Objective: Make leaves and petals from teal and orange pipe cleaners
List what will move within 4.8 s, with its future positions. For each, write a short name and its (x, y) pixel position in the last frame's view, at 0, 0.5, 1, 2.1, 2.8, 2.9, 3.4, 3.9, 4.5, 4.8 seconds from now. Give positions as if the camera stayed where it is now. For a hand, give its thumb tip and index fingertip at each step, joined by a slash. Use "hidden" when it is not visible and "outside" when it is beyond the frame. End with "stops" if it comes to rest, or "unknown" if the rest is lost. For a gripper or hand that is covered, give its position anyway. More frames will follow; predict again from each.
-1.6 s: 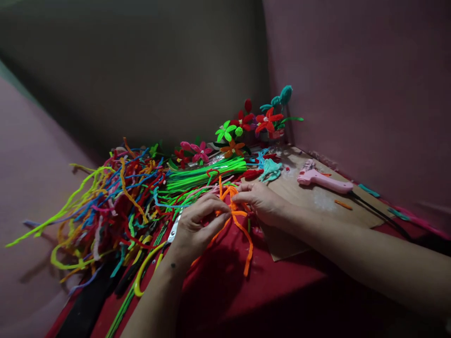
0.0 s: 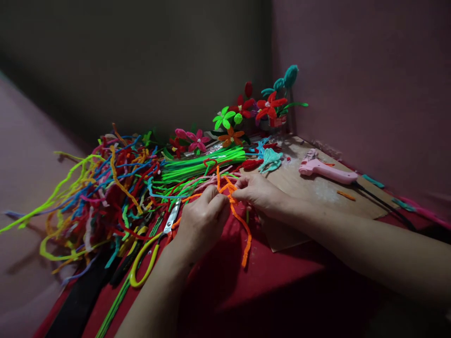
left hand: (228, 204)/(227, 208) (232, 205)/(236, 203) (230, 203)/(231, 194) (240, 224)/(229, 224) (229, 194)/(230, 199) (226, 192)/(226, 196) (229, 195)/(227, 196) stops
right hand: (235, 199)/(240, 197) (236, 197)/(241, 196) (232, 194)/(236, 193) (231, 186)/(233, 186) (228, 187)/(231, 191) (227, 193)/(227, 195) (227, 187)/(233, 187) (233, 189)/(234, 192) (230, 188)/(236, 191) (231, 191)/(233, 195)

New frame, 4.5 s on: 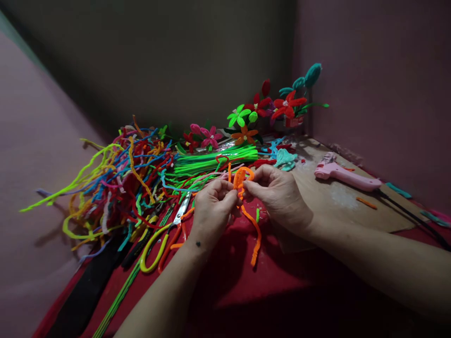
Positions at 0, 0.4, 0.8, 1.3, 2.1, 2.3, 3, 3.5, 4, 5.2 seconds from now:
orange pipe cleaner petal: (241, 180) (242, 181) (243, 178) (243, 179) (248, 184) (248, 184) (244, 190) (244, 194) (243, 183) (241, 180)
left hand: (240, 192)/(237, 194) (241, 192)/(238, 193) (241, 191)/(240, 188) (246, 190)/(237, 187) (245, 194)/(243, 197) (248, 191)/(243, 190) (248, 197)/(241, 208) (247, 199)/(244, 208) (248, 197)/(241, 207) (237, 193)/(241, 193)
right hand: (245, 183)/(250, 187) (245, 187)/(246, 190) (242, 184)/(246, 190) (241, 190)/(246, 194) (248, 170)/(251, 177) (249, 170)/(251, 175) (242, 178)/(247, 181) (242, 178)/(245, 183) (239, 186)/(248, 196) (244, 191)/(241, 192)

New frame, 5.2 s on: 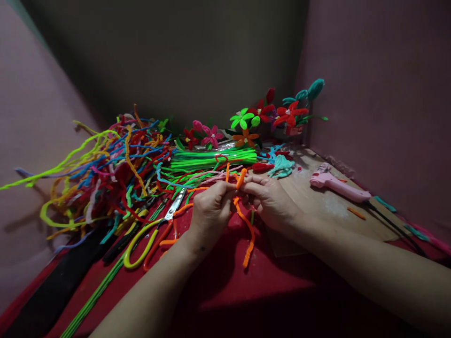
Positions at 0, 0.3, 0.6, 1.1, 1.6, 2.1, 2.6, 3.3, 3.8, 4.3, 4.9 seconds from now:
orange pipe cleaner petal: (241, 179) (243, 183) (241, 180) (240, 178) (243, 179) (242, 190) (244, 183) (239, 186) (245, 181) (248, 182) (249, 180)
left hand: (236, 192)/(240, 192) (238, 193)/(239, 195) (241, 188)/(238, 194) (242, 186)/(238, 196) (244, 187)/(240, 199) (249, 197)/(238, 203) (244, 194)/(238, 202) (242, 193)/(236, 202) (242, 192)/(238, 197) (245, 193)/(239, 193) (245, 202)/(249, 202)
right hand: (242, 191)/(240, 191) (244, 193)/(241, 194) (244, 191)/(245, 195) (240, 188)/(243, 192) (239, 184)/(243, 191) (241, 181)/(241, 187) (239, 183)/(239, 195) (243, 173)/(237, 183) (237, 185)/(239, 188) (236, 188)/(242, 192) (243, 190)/(249, 191)

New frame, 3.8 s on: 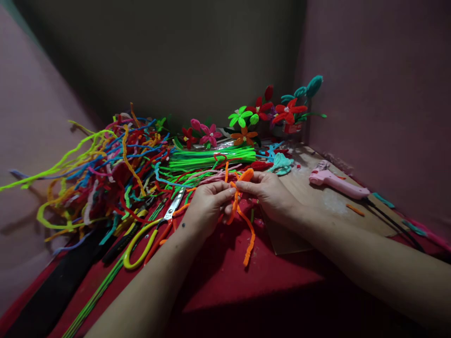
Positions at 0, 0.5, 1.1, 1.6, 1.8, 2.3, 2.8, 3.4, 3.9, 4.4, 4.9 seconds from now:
orange pipe cleaner petal: (244, 179) (247, 181) (248, 178) (246, 180) (246, 179) (244, 178) (249, 179) (250, 172) (253, 170) (232, 183) (231, 186)
left hand: (241, 191)/(237, 196) (244, 192)/(239, 192) (244, 200)/(249, 200) (241, 191)/(239, 197) (237, 192)/(236, 198) (240, 185)/(246, 195) (235, 199)/(237, 203) (243, 196)/(242, 206) (251, 210)/(247, 213) (238, 186)/(236, 190) (241, 190)/(237, 198)
right hand: (236, 184)/(238, 187) (236, 187)/(242, 191) (243, 189)/(248, 190) (243, 187)/(240, 191) (242, 188)/(242, 193) (243, 183)/(243, 186) (245, 189)/(255, 189) (242, 175)/(243, 179) (245, 174)/(247, 176) (234, 200)/(238, 205) (237, 207)/(243, 210)

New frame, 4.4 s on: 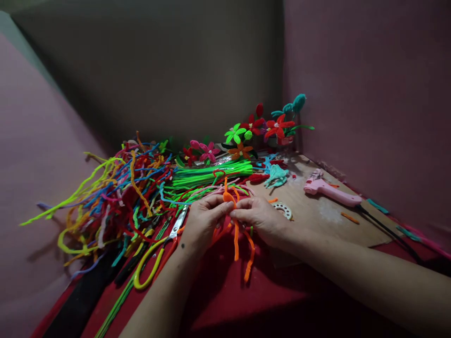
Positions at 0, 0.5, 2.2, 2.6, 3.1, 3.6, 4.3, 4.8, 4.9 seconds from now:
orange pipe cleaner petal: (230, 200) (230, 202) (273, 166) (277, 184) stops
long orange pipe cleaner: (226, 185) (226, 185) (226, 185) (226, 185) (226, 185) (205, 208) (221, 214) (210, 195) (214, 208)
left hand: (234, 204)/(234, 207) (238, 207)/(235, 214) (264, 178)/(260, 187) (248, 180)/(248, 183) (221, 201)/(221, 204) (210, 209)/(206, 219) (213, 225)/(214, 234) (206, 213)/(201, 230) (218, 215)/(216, 230)
right hand: (232, 217)/(236, 222) (236, 224)/(241, 226) (260, 263)/(270, 293) unknown

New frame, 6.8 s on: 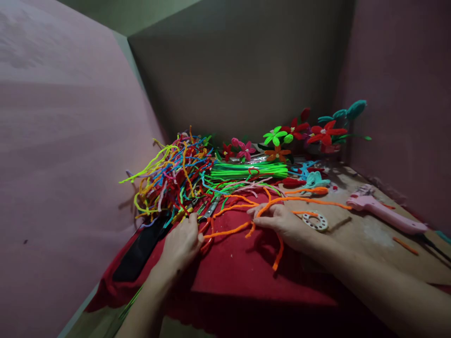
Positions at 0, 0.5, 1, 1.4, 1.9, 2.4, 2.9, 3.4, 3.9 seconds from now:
long orange pipe cleaner: (292, 198) (297, 189) (306, 192) (326, 198) (315, 195) (314, 193) (319, 192) (316, 197) (312, 196)
scissors with yellow and red handles: (206, 217) (182, 217) (208, 222) (239, 229) (242, 229) stops
left hand: (198, 232)/(198, 221) (170, 238)/(169, 224) unknown
right hand: (254, 221)/(252, 220) (258, 206)/(258, 207) (263, 200)/(262, 201) (267, 200)/(265, 204) (267, 200)/(264, 202) (267, 202)/(267, 204) (266, 204)/(266, 206) (265, 206)/(264, 209) (267, 207)/(266, 210)

